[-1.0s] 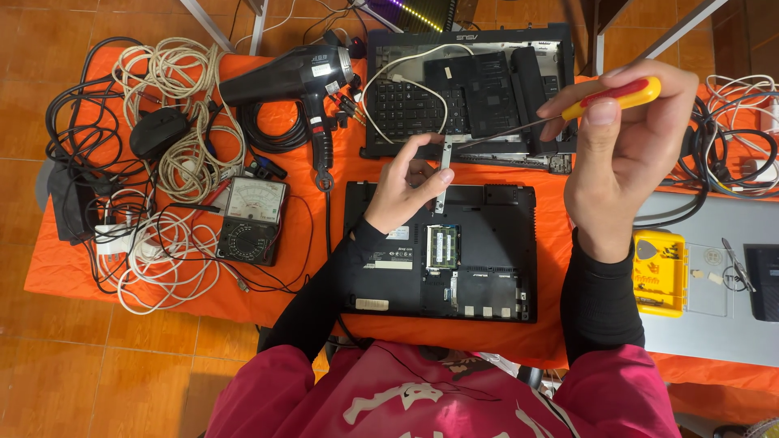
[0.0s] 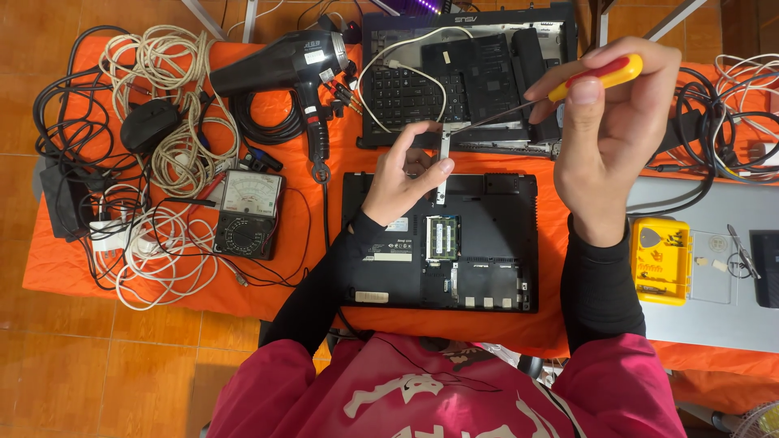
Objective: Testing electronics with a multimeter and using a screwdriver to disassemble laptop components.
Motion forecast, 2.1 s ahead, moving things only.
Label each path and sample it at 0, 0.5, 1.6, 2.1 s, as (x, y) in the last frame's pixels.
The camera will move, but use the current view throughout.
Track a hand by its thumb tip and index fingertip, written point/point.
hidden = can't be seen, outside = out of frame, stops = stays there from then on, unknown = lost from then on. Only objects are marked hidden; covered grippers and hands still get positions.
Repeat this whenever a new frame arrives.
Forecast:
red and yellow screwdriver: (557, 94) (526, 113) (461, 85) (447, 74)
hard drive in metal caddy: (443, 159) (438, 157) (418, 140) (416, 143)
left hand: (449, 165)/(440, 128) (453, 166)/(432, 130) (430, 146)/(421, 114) (423, 145)/(419, 115)
right hand: (581, 84)/(598, 77) (536, 107)/(559, 99) (470, 84)/(487, 77) (449, 82)/(464, 63)

